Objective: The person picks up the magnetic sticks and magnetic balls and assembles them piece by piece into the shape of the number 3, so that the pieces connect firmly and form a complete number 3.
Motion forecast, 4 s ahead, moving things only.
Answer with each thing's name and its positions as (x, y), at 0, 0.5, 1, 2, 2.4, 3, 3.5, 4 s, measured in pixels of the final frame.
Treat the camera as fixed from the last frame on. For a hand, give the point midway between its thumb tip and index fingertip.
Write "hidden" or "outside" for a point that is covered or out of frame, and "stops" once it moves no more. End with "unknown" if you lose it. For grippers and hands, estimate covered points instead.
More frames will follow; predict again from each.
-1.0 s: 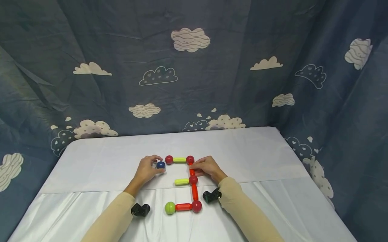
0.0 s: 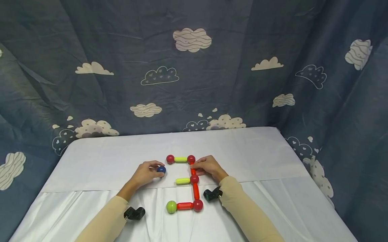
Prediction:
blue magnetic ball: (161, 170) (164, 178) (168, 182) (171, 183) stops
left hand: (170, 169) (172, 178) (175, 181) (174, 164) (176, 157) stops

